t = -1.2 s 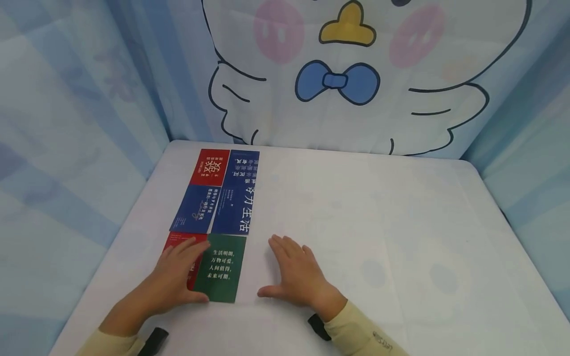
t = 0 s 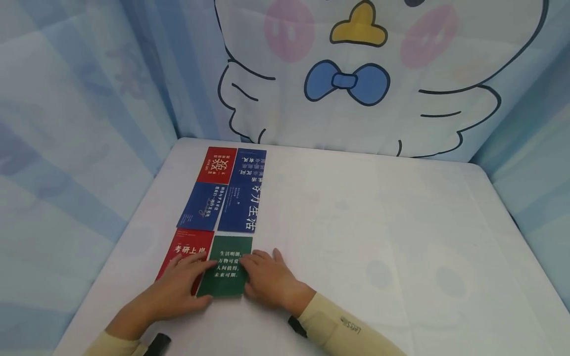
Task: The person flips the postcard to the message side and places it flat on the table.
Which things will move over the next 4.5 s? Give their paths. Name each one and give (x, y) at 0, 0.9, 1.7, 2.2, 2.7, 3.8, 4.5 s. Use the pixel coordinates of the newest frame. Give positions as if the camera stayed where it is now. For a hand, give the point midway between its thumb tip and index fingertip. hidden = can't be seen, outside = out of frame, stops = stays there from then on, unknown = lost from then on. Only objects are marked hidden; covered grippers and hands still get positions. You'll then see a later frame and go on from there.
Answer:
green postcard with white back: (225, 265) (223, 259) (226, 253) (228, 261) stops
left hand: (218, 281) (205, 254) (210, 243) (216, 251) (219, 261) (217, 262) (217, 266)
right hand: (246, 269) (249, 256) (250, 249) (250, 251) (250, 258) (248, 264) (248, 264)

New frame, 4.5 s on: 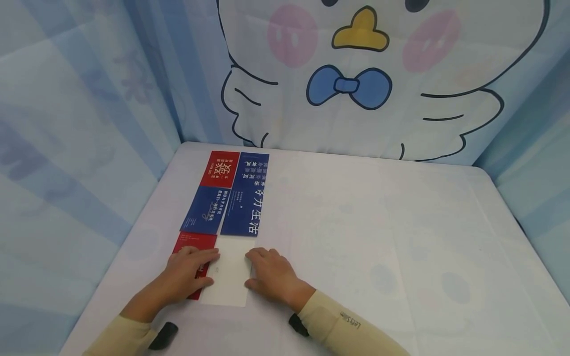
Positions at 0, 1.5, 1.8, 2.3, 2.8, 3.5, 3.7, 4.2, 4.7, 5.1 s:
blue postcard with large lettering: (242, 212) (242, 212) (242, 212) (242, 212) (242, 209) (241, 205) (242, 204) (239, 203) (242, 199) (244, 195)
left hand: (220, 269) (234, 223) (238, 220) (239, 221) (238, 220) (233, 217) (231, 212) (231, 202) (230, 193) (229, 192)
right hand: (250, 267) (260, 223) (258, 220) (257, 222) (258, 220) (260, 213) (260, 211) (261, 204) (266, 194) (266, 194)

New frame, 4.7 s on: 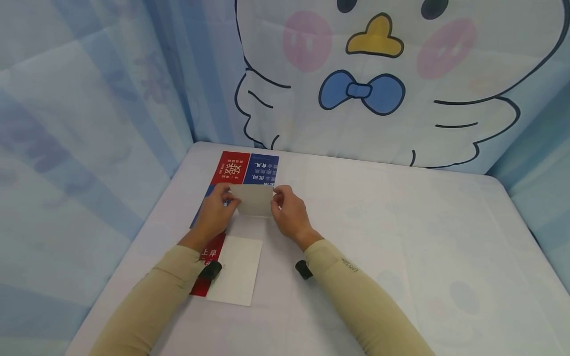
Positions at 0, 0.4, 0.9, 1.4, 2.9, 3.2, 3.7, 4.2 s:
blue postcard with large lettering: (252, 200) (255, 196) (254, 201) (254, 203) (253, 211) stops
left hand: (240, 193) (240, 193) (241, 195) (242, 199) (244, 210) stops
right hand: (276, 195) (275, 196) (273, 198) (271, 202) (270, 210) stops

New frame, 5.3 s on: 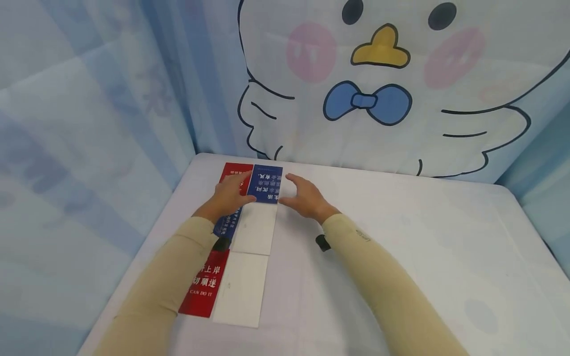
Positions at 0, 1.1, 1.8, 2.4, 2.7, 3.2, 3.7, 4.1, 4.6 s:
left hand: (255, 185) (259, 193) stops
right hand: (284, 186) (275, 194) stops

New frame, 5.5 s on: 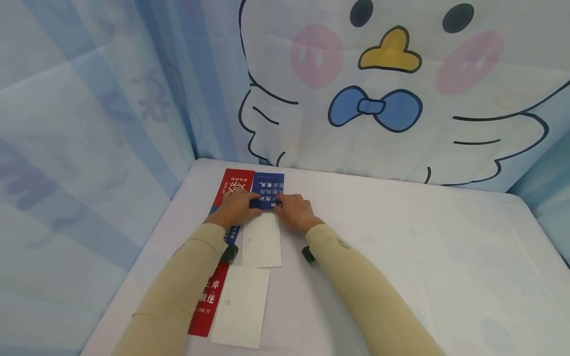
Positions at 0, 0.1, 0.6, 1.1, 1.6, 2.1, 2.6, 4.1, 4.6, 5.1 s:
left hand: (262, 203) (263, 202) (260, 193) (260, 193) (256, 188) (253, 182) (255, 182) (261, 192) (260, 195) (261, 197)
right hand: (278, 201) (279, 199) (283, 196) (288, 191) (290, 188) (289, 186) (287, 184) (287, 190) (286, 194) (286, 196)

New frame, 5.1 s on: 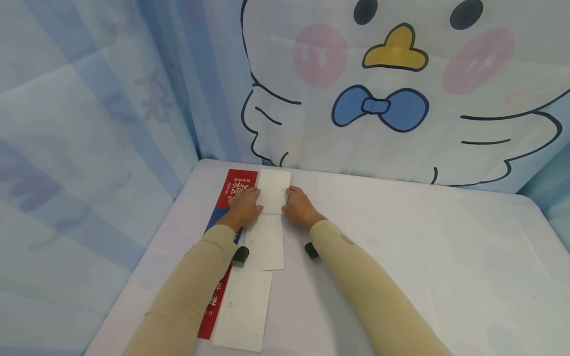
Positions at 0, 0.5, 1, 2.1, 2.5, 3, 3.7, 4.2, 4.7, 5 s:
red postcard with white slogan: (213, 303) (213, 303) (213, 303) (213, 303) (213, 303) (213, 303) (198, 309) (194, 308) (194, 302) (193, 302)
left hand: (264, 198) (264, 198) (264, 200) (238, 225) (221, 256) (205, 293) (197, 312) (194, 310) (185, 303) (182, 297)
right hand: (289, 196) (287, 198) (286, 198) (257, 230) (233, 263) (217, 296) (216, 307) (216, 293) (217, 290) (217, 287)

